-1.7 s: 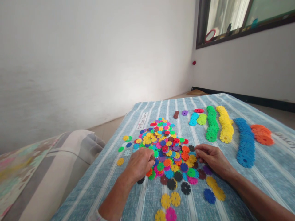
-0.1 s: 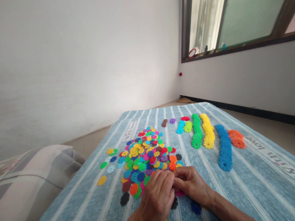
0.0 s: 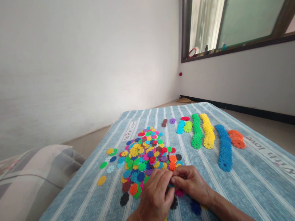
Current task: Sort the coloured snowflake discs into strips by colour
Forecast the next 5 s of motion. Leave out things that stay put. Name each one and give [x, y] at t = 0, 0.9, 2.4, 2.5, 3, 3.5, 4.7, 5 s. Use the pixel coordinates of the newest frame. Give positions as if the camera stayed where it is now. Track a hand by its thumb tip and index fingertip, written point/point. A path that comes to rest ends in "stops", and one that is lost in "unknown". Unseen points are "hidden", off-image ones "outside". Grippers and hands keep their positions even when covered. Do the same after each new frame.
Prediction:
brown snowflake disc: [159, 149] [159, 149] [159, 149] [159, 149] [158, 148] [163, 145] hidden hidden
left hand: [168, 183]/[175, 176] [159, 141]/[161, 143] [158, 141]/[160, 143] [156, 146]/[158, 149] [157, 152]/[158, 152] [160, 149]/[160, 150] [175, 194]/[180, 197] [172, 190]/[176, 192]
right hand: [170, 181]/[175, 185] [184, 154]/[183, 161] [181, 156]/[182, 163] [182, 156]/[182, 163] [182, 156]/[182, 162] [184, 153]/[184, 158] [181, 164]/[182, 167] [185, 176]/[183, 176]

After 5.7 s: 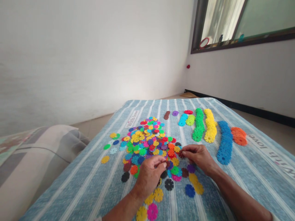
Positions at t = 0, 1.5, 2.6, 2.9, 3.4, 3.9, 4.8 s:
brown snowflake disc: [166, 163] [168, 165] [170, 165] [169, 163] [163, 133] [164, 126] [165, 118]
brown snowflake disc: [185, 173] [187, 176] [172, 165] [171, 163] hidden hidden hidden
left hand: [165, 164]/[167, 165] [166, 166]/[170, 164] [170, 170]/[172, 166] [170, 167]/[173, 163] [161, 134]/[165, 130] [163, 119]/[164, 117] [162, 118]/[164, 117]
right hand: [181, 153]/[179, 155] [187, 175]/[190, 176] [173, 166]/[175, 170] [172, 165]/[171, 170] [185, 144]/[185, 151] [183, 145]/[184, 152] [183, 146]/[184, 153]

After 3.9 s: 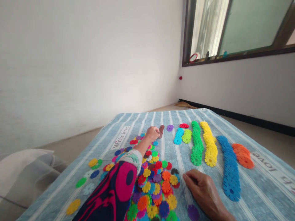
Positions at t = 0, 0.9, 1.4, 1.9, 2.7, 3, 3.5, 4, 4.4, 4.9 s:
brown snowflake disc: [158, 148] [160, 135] [160, 135] [160, 135] hidden hidden hidden hidden hidden hidden
brown snowflake disc: hidden hidden hidden hidden hidden hidden hidden hidden [140, 189] [137, 199]
left hand: [157, 136]/[160, 134] [157, 135]/[159, 133] [157, 136]/[160, 134] [135, 156]/[138, 156] [136, 197]/[141, 199] [139, 196]/[145, 196] [141, 198]/[148, 188] [145, 193]/[147, 185] [138, 193]/[145, 183] [135, 205]/[140, 196]

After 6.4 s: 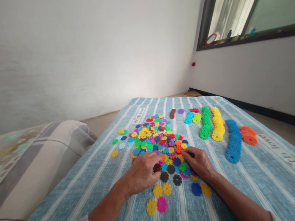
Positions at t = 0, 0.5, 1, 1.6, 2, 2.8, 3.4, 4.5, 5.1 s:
brown snowflake disc: [157, 168] [169, 169] [177, 157] [185, 146] [185, 146] [185, 146] stops
left hand: [155, 169]/[160, 168] [167, 172]/[173, 169] [169, 169]/[177, 162] [176, 158]/[175, 144] [170, 156]/[168, 150] [173, 159]/[169, 154] [168, 151]/[168, 154] [181, 147]/[184, 150] [181, 146]/[183, 150]
right hand: [183, 152]/[183, 159] [170, 171]/[169, 174] [170, 169]/[170, 174] [186, 144]/[186, 150] [186, 144]/[186, 150] [185, 145]/[185, 151] [185, 146]/[185, 151] stops

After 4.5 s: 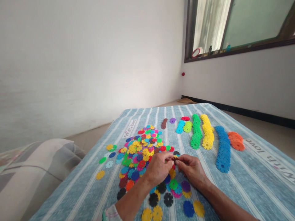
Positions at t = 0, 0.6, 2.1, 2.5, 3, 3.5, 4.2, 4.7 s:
brown snowflake disc: [175, 160] [174, 160] [163, 128] stops
brown snowflake disc: [157, 151] [157, 151] [157, 151] [158, 153] [160, 156] [162, 159] [157, 151] [157, 151]
left hand: [172, 162]/[176, 164] [173, 160]/[175, 164] [158, 127]/[159, 129] [158, 142]/[159, 146] [162, 159]/[160, 162] [163, 161]/[160, 164] [158, 153]/[157, 153] [157, 152]/[157, 154]

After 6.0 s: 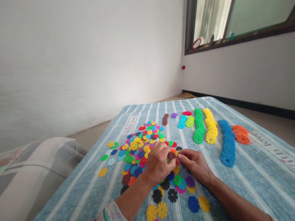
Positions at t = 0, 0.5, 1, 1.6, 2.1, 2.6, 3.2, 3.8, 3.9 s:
brown snowflake disc: [171, 156] [178, 158] [180, 152] [180, 153] [179, 154] [179, 155] stops
purple snowflake disc: [165, 166] [165, 166] [165, 166] [165, 166] [166, 172] [166, 173] [163, 165] [160, 155] [160, 147]
left hand: [170, 154]/[170, 158] [176, 158]/[176, 158] [165, 163]/[163, 164] [147, 170]/[146, 172] [165, 182]/[166, 173] [166, 184]/[165, 173] [164, 169]/[161, 174] [156, 154]/[153, 163] [157, 146]/[157, 152]
right hand: [178, 155]/[177, 159] [178, 157]/[181, 163] [181, 151]/[183, 157] [180, 153]/[183, 159] [180, 154]/[183, 160] [179, 154]/[183, 159] stops

